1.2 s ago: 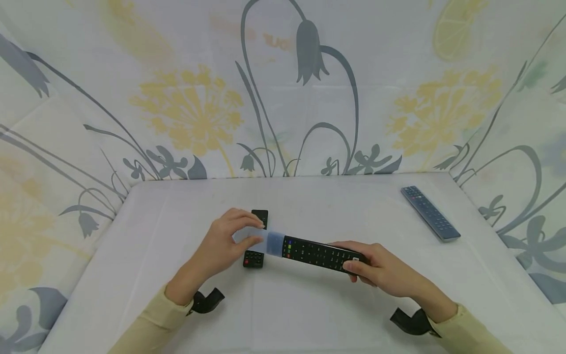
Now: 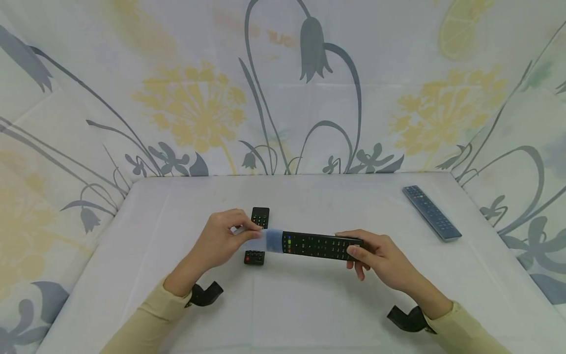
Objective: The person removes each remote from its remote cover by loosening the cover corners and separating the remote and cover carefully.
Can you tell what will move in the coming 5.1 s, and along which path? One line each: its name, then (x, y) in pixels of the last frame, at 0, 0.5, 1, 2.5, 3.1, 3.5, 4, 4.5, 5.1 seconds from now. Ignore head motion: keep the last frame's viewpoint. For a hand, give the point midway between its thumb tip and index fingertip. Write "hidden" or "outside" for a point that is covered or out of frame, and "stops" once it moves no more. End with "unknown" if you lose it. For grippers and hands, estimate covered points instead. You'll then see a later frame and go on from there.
right hand: (344, 242) (346, 242) (351, 238) (353, 239) stops

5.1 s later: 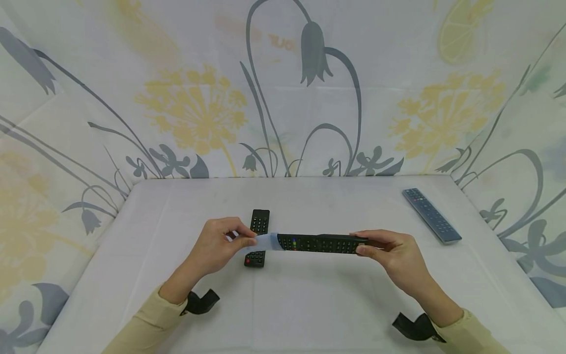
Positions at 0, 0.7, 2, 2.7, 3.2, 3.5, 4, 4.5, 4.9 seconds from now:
black remote with colored buttons: (321, 243) (322, 242) (340, 233) (334, 245) (329, 249) (325, 245) (317, 240) (313, 241) (307, 245)
translucent silicone remote cover: (259, 242) (258, 242) (250, 233) (253, 235) (264, 237) (276, 236) (282, 234) stops
left hand: (259, 240) (259, 240) (245, 230) (251, 229) (262, 231) (272, 232) (278, 230) (279, 229) (276, 225)
right hand: (357, 241) (358, 239) (373, 232) (367, 238) (361, 232) (354, 220) (337, 207) (330, 207) (323, 211)

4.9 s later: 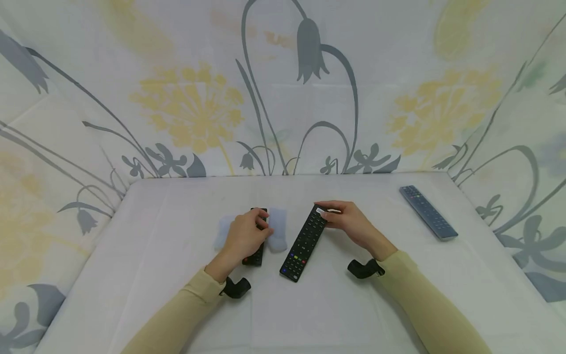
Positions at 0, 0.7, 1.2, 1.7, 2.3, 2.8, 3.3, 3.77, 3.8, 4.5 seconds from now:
black remote with colored buttons: (304, 243) (300, 235) (296, 233) (294, 233) (293, 237) stops
left hand: (274, 223) (273, 223) (272, 222) (268, 224) (259, 224) (251, 224) (238, 227) (216, 231) (216, 231) (224, 238)
right hand: (321, 209) (315, 205) (310, 203) (305, 204) (303, 207) (314, 202) (343, 195) (377, 193) (379, 193) (420, 205)

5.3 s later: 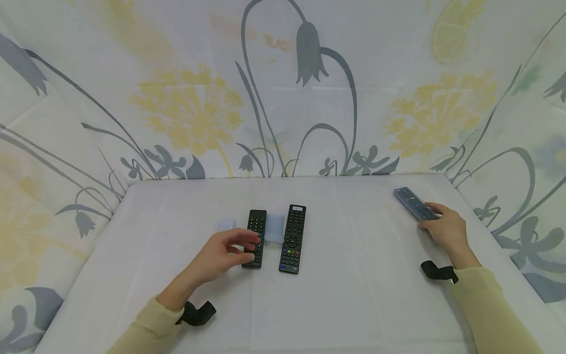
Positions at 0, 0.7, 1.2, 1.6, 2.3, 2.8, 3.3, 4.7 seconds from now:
black remote in bluish cover: (421, 211) (383, 219) (358, 230) (333, 238) (321, 243) (317, 237) (314, 226) (328, 238)
left hand: (260, 246) (267, 233) (276, 231) (292, 233) (300, 240) (294, 231) (287, 223) (322, 237)
right hand: (424, 212) (388, 220) (365, 232) (346, 240) (332, 244) (338, 240) (349, 228) (342, 216)

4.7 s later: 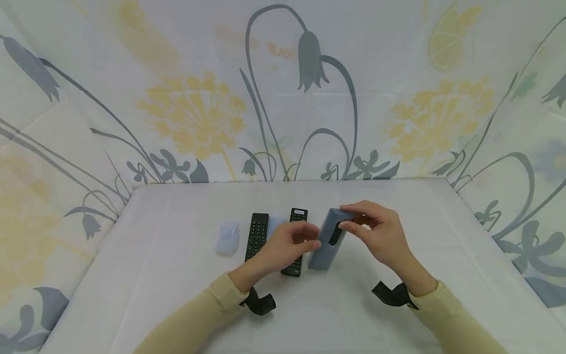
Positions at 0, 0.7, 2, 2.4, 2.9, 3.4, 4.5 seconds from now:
left hand: (323, 239) (329, 222) (326, 216) (327, 215) (328, 212) stops
right hand: (343, 219) (340, 219) (329, 216) (328, 214) (330, 212) (330, 209) (336, 206)

